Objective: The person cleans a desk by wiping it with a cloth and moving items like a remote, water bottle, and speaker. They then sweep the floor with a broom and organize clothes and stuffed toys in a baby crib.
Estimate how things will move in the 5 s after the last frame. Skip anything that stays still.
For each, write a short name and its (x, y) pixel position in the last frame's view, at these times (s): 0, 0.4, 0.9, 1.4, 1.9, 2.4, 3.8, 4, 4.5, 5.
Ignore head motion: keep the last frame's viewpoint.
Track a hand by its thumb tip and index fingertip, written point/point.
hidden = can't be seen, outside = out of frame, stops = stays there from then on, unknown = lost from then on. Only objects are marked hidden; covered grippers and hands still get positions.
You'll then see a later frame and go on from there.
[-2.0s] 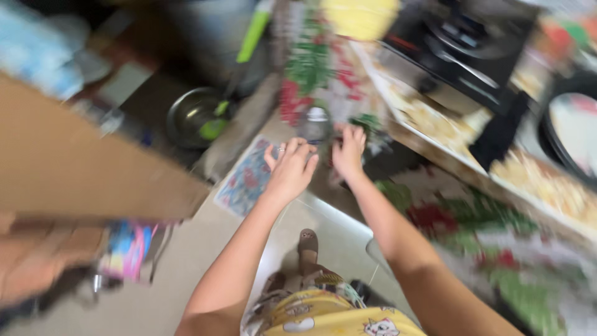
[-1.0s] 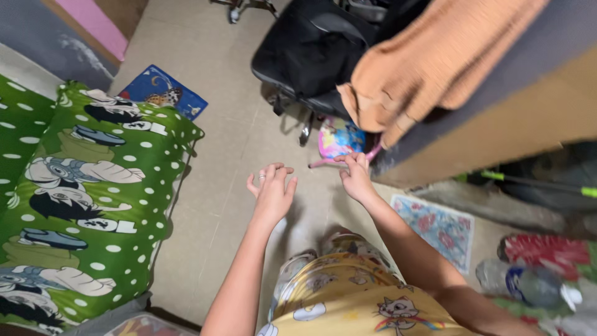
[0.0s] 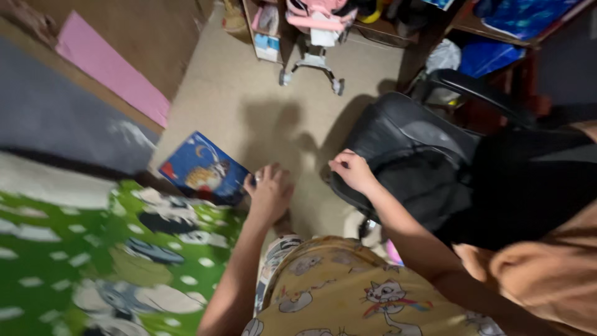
left hand: (291, 190)/(286, 174) (280, 93)/(279, 84) outside outside outside outside outside outside outside outside
right hand: (331, 163)/(336, 167) (310, 72)/(310, 75) outside outside outside outside outside outside outside outside

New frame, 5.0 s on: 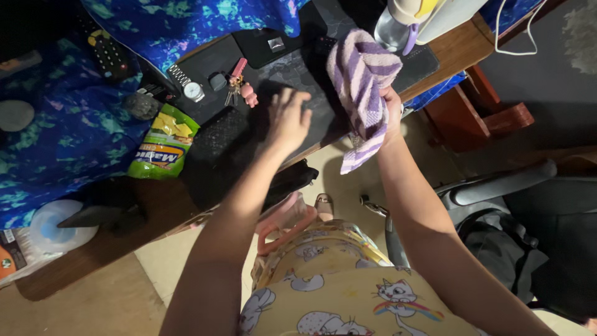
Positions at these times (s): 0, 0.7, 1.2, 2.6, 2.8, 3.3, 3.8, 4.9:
purple striped cloth: (362, 89) (314, 77) (302, 96) (306, 96) (360, 104) (367, 81) (342, 70) (342, 70)
pink keychain with keys: (241, 86) (247, 89) (198, 106) (12, 84) stops
black remote control: (324, 45) (324, 45) (324, 45) (324, 45) (324, 45) (329, 52) (313, 73) (144, 207)
yellow-lidded water bottle: (403, 19) (403, 19) (403, 19) (403, 19) (403, 19) (403, 19) (403, 19) (199, 167)
left hand: (308, 111)/(307, 96) (239, 81)/(234, 76) (181, 79)/(173, 79) (262, 103)/(254, 86) (314, 84)/(311, 59) (324, 76)/(309, 51) (312, 98)/(287, 78) (173, 207)/(156, 207)
right hand: (375, 90)/(360, 74) (288, 116)/(282, 98) (188, 99)/(181, 86) (305, 130)/(300, 115) (357, 126)/(349, 109) (374, 95)/(371, 73) (399, 45)/(422, 36) (236, 167)/(230, 173)

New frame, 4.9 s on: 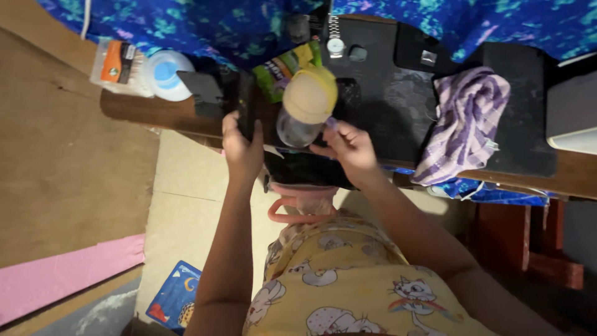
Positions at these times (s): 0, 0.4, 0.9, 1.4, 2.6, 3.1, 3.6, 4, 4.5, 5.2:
purple striped cloth: (465, 121) (465, 121) (465, 121) (465, 121) (465, 121) (465, 121) (465, 121) (471, 110) (454, 140) (524, 206)
black remote control: (245, 105) (261, 75) (249, 76) (349, 119) outside outside outside hidden hidden hidden
yellow-lidded water bottle: (306, 105) (297, 95) (291, 89) (279, 86) stops
white box-shaped speaker: (574, 112) (574, 112) (574, 112) (574, 112) outside outside outside outside outside outside
left hand: (257, 123)/(244, 112) (271, 100)/(259, 79) (256, 97)/(245, 74) (332, 134)/(329, 114) outside outside (588, 166)/outside (510, 163)/(511, 111) (478, 138)/(479, 95) (553, 162)/(558, 99)
right hand: (332, 128)/(321, 130) (314, 124)/(307, 120) (315, 108)/(307, 98) (385, 117)/(383, 94) outside outside outside outside (442, 187)/(460, 152) (575, 185)/outside

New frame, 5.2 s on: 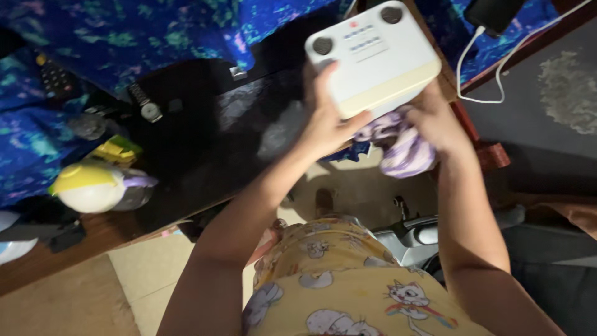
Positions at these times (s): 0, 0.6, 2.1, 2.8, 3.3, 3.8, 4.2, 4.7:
purple striped cloth: (401, 145) (358, 131) (370, 92) (389, 98) (393, 73) (368, 31) (377, 26) (387, 69)
white box-shaped speaker: (371, 63) (249, 94) (281, 55) stops
left hand: (368, 115)/(333, 63) (255, 144)/(212, 102) (304, 36)/(299, 30) (365, 3)/outside outside outside outside outside
right hand: (408, 116)/(411, 63) (368, 103)/(349, 69) (343, 73)/(351, 42) (382, 84)/(374, 60) (388, 64)/(389, 42) outside outside (380, 61)/(389, 38)

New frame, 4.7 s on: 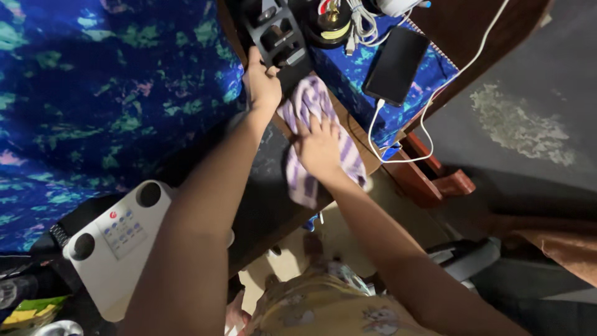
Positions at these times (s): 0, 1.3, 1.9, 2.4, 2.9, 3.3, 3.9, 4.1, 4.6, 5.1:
purple striped cloth: (317, 135) (332, 145) (299, 243) (268, 251) (347, 191) (355, 161) (269, 221) (283, 170) (214, 235) (205, 237)
white box-shaped speaker: (119, 245) (119, 245) (157, 233) (189, 204) (309, 125) (320, 91) (329, 100) stops
black remote holder rack: (278, 39) (277, 53) (245, 132) (245, 132) (245, 132) (245, 132) hidden hidden hidden hidden
left hand: (268, 68)/(265, 57) (304, 96)/(270, 68) (141, 271)/(55, 262) (189, 284)/(88, 256) (298, 189)/(250, 146) (315, 149)/(269, 113) (231, 210)/(174, 185) (194, 262)/(145, 248) outside outside
right hand: (297, 143)/(300, 120) (308, 158)/(313, 131) (255, 251)/(251, 217) (239, 263)/(233, 220) (338, 180)/(334, 148) (353, 135)/(358, 102) (261, 245)/(243, 225) (249, 215)/(235, 191) (196, 291)/(170, 293) (168, 324)/(149, 322)

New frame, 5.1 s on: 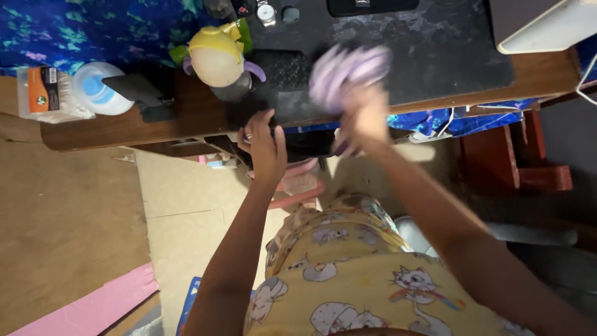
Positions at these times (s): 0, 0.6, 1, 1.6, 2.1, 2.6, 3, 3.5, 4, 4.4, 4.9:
purple striped cloth: (347, 82) (267, 185) (233, 161) (340, 100) (342, 107) stops
pink stroller: (297, 182) (297, 182) (297, 182) (297, 182) (290, 182) (293, 211) (301, 278) (260, 332) stops
black bag with gray stripe: (293, 145) (293, 145) (293, 145) (293, 145) (293, 145) (295, 167) (303, 193) (299, 239) stops
keyboard tray with blue floral cover: (410, 121) (410, 121) (410, 121) (410, 121) (410, 121) (410, 121) (410, 121) (410, 121) (306, 126) (315, 128) (321, 170)
left hand: (279, 128)/(270, 111) (246, 210)/(234, 204) (230, 252)/(218, 250) (251, 222)/(242, 214) (245, 220)/(240, 208) (252, 235)/(250, 222) (266, 268)/(264, 256) (254, 225)/(254, 215) (208, 213)/(210, 203) (215, 213)/(217, 203) (242, 172)/(231, 166)
right hand: (343, 110)/(338, 96) (279, 168)/(256, 166) (230, 150)/(220, 147) (374, 70)/(375, 60) (289, 210)/(289, 187) (290, 232)/(297, 223) (301, 285)/(304, 277) (285, 237)/(287, 243) (300, 122)/(292, 123) (301, 131)/(297, 131) (304, 190)/(302, 189)

